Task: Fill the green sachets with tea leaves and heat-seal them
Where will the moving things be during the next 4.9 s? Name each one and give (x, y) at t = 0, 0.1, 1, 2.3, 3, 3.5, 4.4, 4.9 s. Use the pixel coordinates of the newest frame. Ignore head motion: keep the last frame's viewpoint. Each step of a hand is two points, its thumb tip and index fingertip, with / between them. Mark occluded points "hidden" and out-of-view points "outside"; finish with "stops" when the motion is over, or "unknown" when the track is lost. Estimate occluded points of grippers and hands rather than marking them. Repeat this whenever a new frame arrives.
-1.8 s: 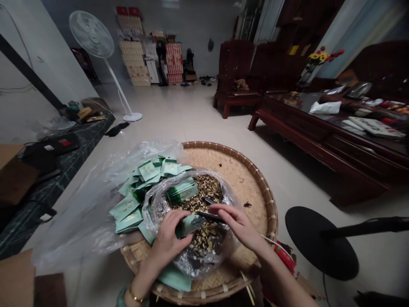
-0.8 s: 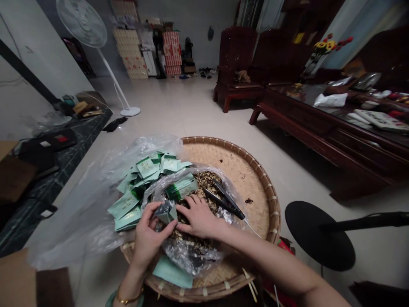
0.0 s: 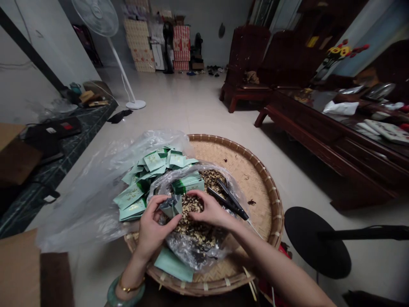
green sachet: (171, 206) (172, 206) (177, 199) (194, 203) (194, 202) (194, 202) (186, 202) (188, 203)
handful of tea leaves: hidden hidden (199, 214) (222, 186) (205, 193) (200, 194) hidden hidden
left hand: (177, 212)/(170, 201) (178, 211)/(171, 199) (182, 205)/(174, 193) (195, 209)/(192, 196) (196, 210)/(194, 193) (196, 209)/(193, 193) (189, 207)/(190, 189) (190, 208)/(189, 186)
right hand: (192, 216)/(187, 195) (197, 215)/(194, 190) (195, 226)/(180, 203) (231, 170)/(223, 174) (219, 175)/(198, 174) (214, 186)/(200, 178) (204, 210)/(199, 209) (197, 196)/(187, 186)

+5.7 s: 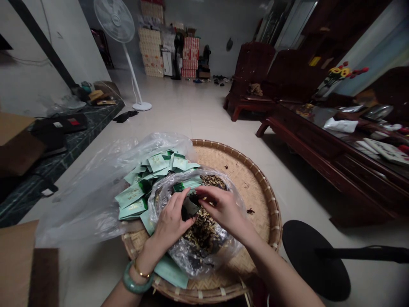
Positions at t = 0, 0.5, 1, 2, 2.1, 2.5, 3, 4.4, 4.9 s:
black handheld heat sealer: (230, 205) (230, 205) (229, 206) (227, 210) (219, 207) hidden hidden hidden hidden
green sachet: (190, 206) (189, 209) (195, 208) (196, 208) (196, 208) (194, 212) (195, 213) (205, 212) (204, 222)
left hand: (191, 212)/(190, 188) (193, 216)/(188, 187) (198, 213)/(198, 211) (200, 214)/(199, 209) (200, 213)/(199, 207) (197, 200)/(194, 211) (196, 206)/(196, 209) (202, 201)/(197, 205) (206, 203)/(201, 207)
right hand: (201, 200)/(192, 190) (194, 214)/(190, 212) (198, 216)/(197, 214) (215, 201)/(212, 199) (213, 213)/(209, 202) (199, 199)/(199, 200) (200, 207)/(199, 208) (204, 196)/(204, 199) (208, 204)/(209, 208)

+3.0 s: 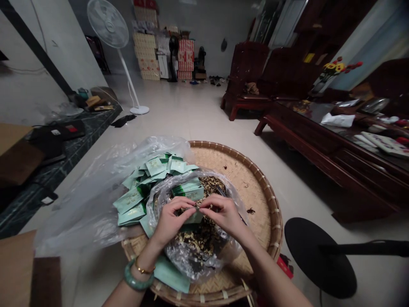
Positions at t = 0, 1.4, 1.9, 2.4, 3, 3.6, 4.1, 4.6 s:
black handheld heat sealer: hidden hidden hidden (227, 199) (222, 203) (201, 203) (213, 200) (211, 194)
green sachet: (194, 216) (204, 212) (201, 221) (197, 218) (194, 221) (193, 228) (194, 215) (197, 217)
left hand: (195, 209)/(195, 211) (201, 203)/(196, 207) (205, 205)/(200, 210) (209, 215)/(207, 212) (202, 218)/(202, 215) (204, 222)/(203, 219) (199, 204)/(203, 209) (205, 210)/(207, 214)
right hand: (199, 209)/(198, 210) (203, 198)/(203, 201) (206, 205)/(208, 209) (215, 200)/(215, 191) (224, 214)/(218, 195) (211, 216)/(198, 206) (210, 205)/(205, 200) (210, 204)/(206, 196)

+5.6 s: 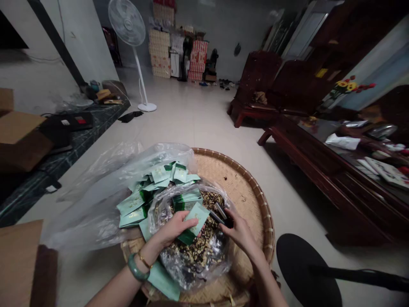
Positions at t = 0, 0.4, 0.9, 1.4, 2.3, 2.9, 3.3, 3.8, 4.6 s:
green sachet: (194, 222) (196, 233) (179, 188) (171, 169) stops
green sachet: hidden hidden hidden (193, 201) (191, 203) (194, 221) (200, 211) (198, 225) (199, 232)
left hand: (201, 221)/(201, 224) (203, 221)/(204, 219) (167, 182)/(170, 183) (189, 205)/(195, 204) (185, 205)/(187, 207) (196, 214)/(191, 214) (193, 215)/(190, 211) (191, 212)/(196, 215) (189, 235)/(201, 221)
right hand: (220, 222)/(222, 209) (203, 220)/(203, 226) (218, 209)/(216, 199) (207, 208)/(205, 196) (205, 204)/(204, 194) (210, 209)/(205, 203) (207, 209)/(205, 211) (204, 225)/(195, 231) (208, 228)/(199, 233)

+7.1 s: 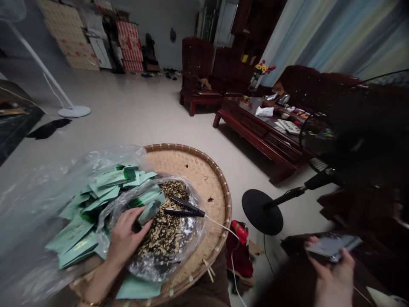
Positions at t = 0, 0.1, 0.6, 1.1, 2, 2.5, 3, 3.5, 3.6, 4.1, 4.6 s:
smartphone: hidden (299, 226) (222, 199) (203, 202) (227, 201) (256, 211) (248, 209) (239, 207) (236, 206) (216, 208) (210, 210)

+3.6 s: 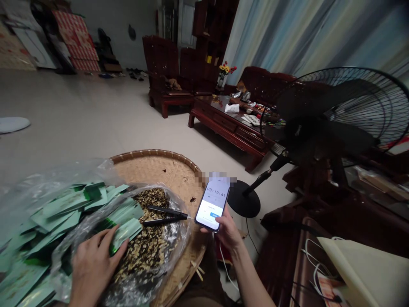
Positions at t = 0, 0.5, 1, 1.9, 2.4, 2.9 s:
green sachet: (126, 234) (123, 234) (123, 234) (102, 246) stops
smartphone: (213, 202) (194, 209) (188, 212) (167, 225) (160, 229) (160, 228)
left hand: (121, 237)/(118, 226) (125, 238)/(123, 226) (126, 238)/(125, 226) (155, 201)/(161, 192) (158, 200)/(161, 195) (168, 222)/(150, 189)
right hand: (214, 219)/(217, 194) (195, 223)/(196, 197) (192, 227)/(190, 198) (176, 244)/(170, 210) (169, 249)/(162, 213) (169, 249)/(163, 212)

